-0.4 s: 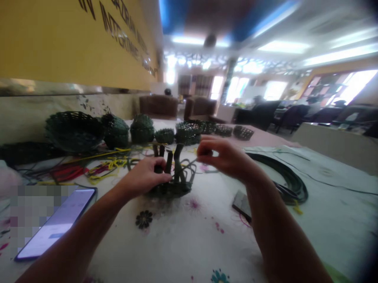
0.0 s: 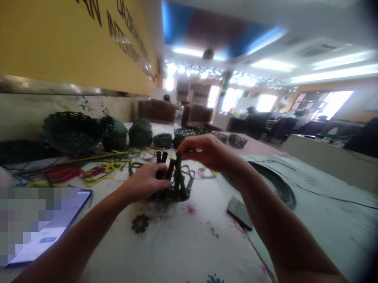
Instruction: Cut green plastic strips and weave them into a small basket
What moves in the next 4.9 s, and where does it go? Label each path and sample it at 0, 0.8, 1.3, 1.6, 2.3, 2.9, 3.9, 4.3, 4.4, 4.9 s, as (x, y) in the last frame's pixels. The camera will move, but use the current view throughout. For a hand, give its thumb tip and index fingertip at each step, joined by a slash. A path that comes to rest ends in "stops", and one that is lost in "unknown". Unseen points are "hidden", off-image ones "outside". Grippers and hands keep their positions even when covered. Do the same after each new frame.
partly woven green plastic basket: (167, 182) (168, 186) (168, 184) (167, 182) (167, 184) (166, 181) (164, 181) (167, 174) (168, 173) (176, 171)
left hand: (172, 184)/(170, 182) (174, 187)/(170, 187) (173, 185)/(170, 184) (173, 183)/(170, 182) (173, 184)/(170, 184) (173, 181)/(168, 180) (170, 174)/(164, 174) (170, 174)/(168, 166) (171, 174)/(169, 164) (176, 181)/(174, 167)
right hand: (181, 156)/(183, 159) (183, 159)/(191, 162) (179, 160)/(181, 164) (179, 160)/(188, 166) (185, 156)/(188, 161) (198, 185)/(198, 191) (174, 191)/(180, 177) (178, 184)/(184, 175) (180, 183)/(185, 175) (182, 183)/(189, 175)

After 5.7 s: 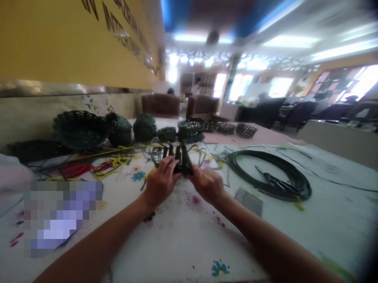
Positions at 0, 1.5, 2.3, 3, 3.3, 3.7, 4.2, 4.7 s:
left hand: (181, 173)/(178, 161) (179, 170)/(179, 169) (185, 178)/(186, 167) (180, 177)/(182, 170) (182, 179)/(187, 168) (182, 175)/(181, 174) (176, 170)/(174, 173) (183, 180)/(183, 179)
right hand: (186, 174)/(192, 166) (193, 173)/(188, 172) (192, 171)/(188, 171) (189, 174)/(186, 178) (189, 174)/(185, 177) (189, 175)/(188, 175) (195, 168)/(196, 172) (195, 169)/(196, 176)

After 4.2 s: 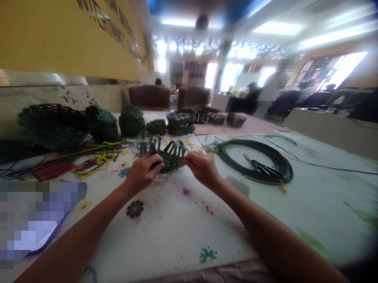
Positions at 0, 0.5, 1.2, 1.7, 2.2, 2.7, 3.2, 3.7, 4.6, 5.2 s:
partly woven green plastic basket: (166, 159) (167, 160) (167, 159) (166, 158) (172, 158) (175, 162) (174, 163) (173, 162) (177, 165) (180, 167)
left hand: (163, 164)/(162, 167) (171, 173)/(170, 172) (176, 175)/(176, 174) (170, 170)/(171, 170) (176, 180)/(177, 180) (177, 179)/(178, 174) (179, 180)/(174, 170) (175, 174)/(169, 161) (173, 173)/(170, 160) (174, 173)/(170, 169)
right hand: (183, 160)/(184, 164) (182, 161)/(184, 168) (176, 170)/(178, 177) (181, 167)/(185, 172) (187, 167)/(185, 176) (188, 163)/(191, 168) (187, 159)/(192, 165) (189, 159)/(186, 161) (192, 161)/(195, 168) (195, 161)/(198, 168)

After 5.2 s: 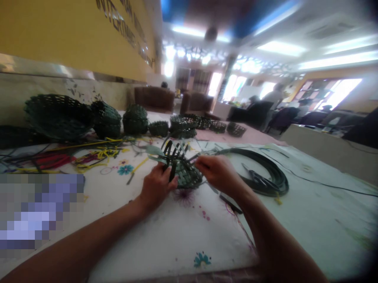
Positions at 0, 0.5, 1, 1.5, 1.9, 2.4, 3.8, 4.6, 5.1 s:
partly woven green plastic basket: (181, 169) (179, 168) (178, 167) (170, 161) (174, 164) (176, 156) (171, 159) (172, 161) (171, 163)
left hand: (174, 175)/(171, 170) (174, 173)/(170, 170) (175, 173)/(171, 169) (158, 154)/(160, 162) (165, 160)/(161, 171) (173, 174)/(172, 154) (171, 171)/(161, 145) (174, 175)/(169, 152) (177, 173)/(174, 154)
right hand: (197, 165)/(199, 172) (199, 168)/(202, 175) (202, 163)/(200, 175) (186, 178)/(184, 181) (168, 186)/(170, 168) (181, 168)/(185, 162) (189, 168)/(190, 164) (187, 168)/(186, 150) (179, 171)/(184, 153)

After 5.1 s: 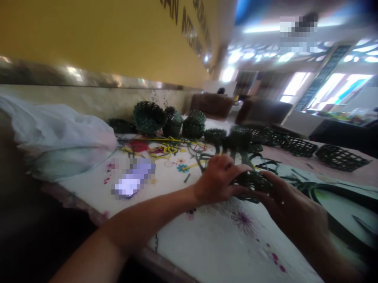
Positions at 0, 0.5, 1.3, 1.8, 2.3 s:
partly woven green plastic basket: (243, 178) (237, 174) (242, 181) (240, 183) (238, 185)
left hand: (253, 192)/(248, 168) (240, 188)/(241, 178) (259, 196)/(248, 171) (256, 193)/(243, 171) (257, 195)/(242, 173)
right hand: (256, 191)/(262, 171) (245, 191)/(251, 181) unknown

